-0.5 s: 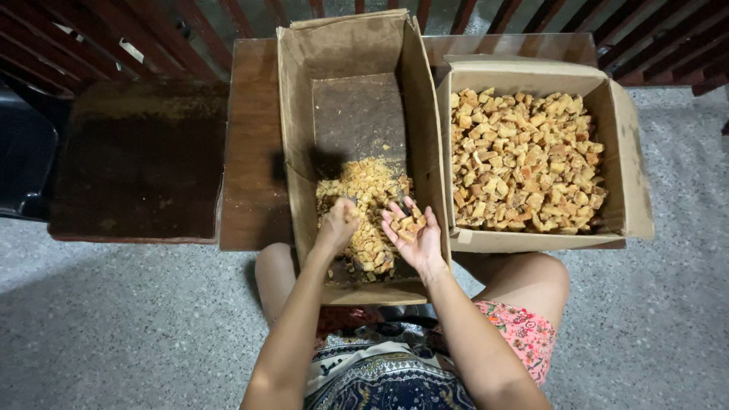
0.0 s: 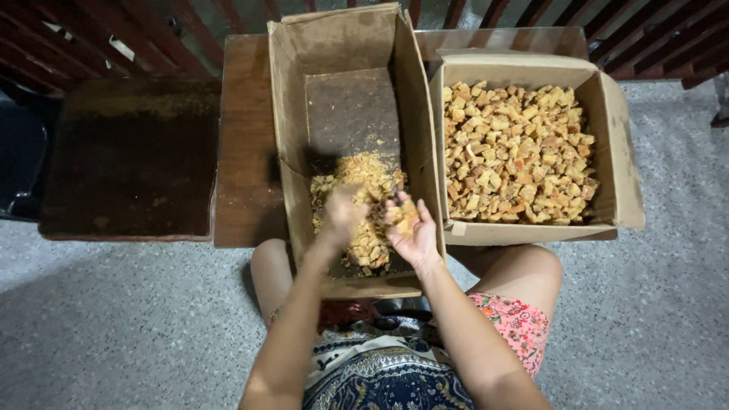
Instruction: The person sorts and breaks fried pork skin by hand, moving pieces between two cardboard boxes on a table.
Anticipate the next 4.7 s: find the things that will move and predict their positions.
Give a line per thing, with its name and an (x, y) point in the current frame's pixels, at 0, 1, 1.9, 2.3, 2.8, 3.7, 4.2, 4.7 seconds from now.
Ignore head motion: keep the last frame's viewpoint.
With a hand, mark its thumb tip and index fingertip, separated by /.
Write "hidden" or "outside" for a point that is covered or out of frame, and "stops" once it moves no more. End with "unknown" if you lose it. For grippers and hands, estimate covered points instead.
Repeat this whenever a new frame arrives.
left hand: (365, 205)/(364, 184) (342, 206)/(344, 195) (373, 248)/(383, 245) (370, 235)/(374, 233) (380, 209)/(393, 202) (369, 196)/(377, 183) (366, 216)/(360, 208) (385, 208)/(393, 203)
right hand: (420, 199)/(402, 194) (424, 204)/(413, 200) (421, 207)/(409, 205) (421, 206)/(410, 206) (417, 202)/(393, 194) (423, 203)/(405, 198) (420, 210)/(405, 209) (424, 201)/(397, 191)

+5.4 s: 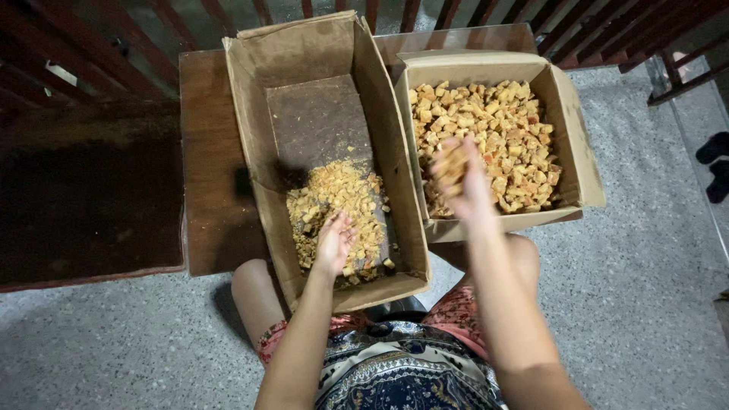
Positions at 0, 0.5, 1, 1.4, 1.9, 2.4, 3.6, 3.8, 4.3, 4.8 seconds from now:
left hand: (343, 214)/(346, 213) (349, 218)/(348, 210) (375, 277)/(370, 278) (346, 270)/(351, 270) (327, 267)/(331, 267) (356, 246)/(366, 245) (311, 205)/(303, 186) (333, 211)/(335, 202) (347, 211)/(344, 203) (312, 204)/(310, 193)
right hand: (470, 139)/(448, 146) (513, 104)/(495, 115) (378, 226)/(373, 227) (375, 230)/(372, 230) (376, 240)/(374, 244) (390, 238)/(381, 230) (388, 216)/(383, 207) (393, 211)/(383, 209) (400, 205)/(385, 208) (393, 211)/(383, 218)

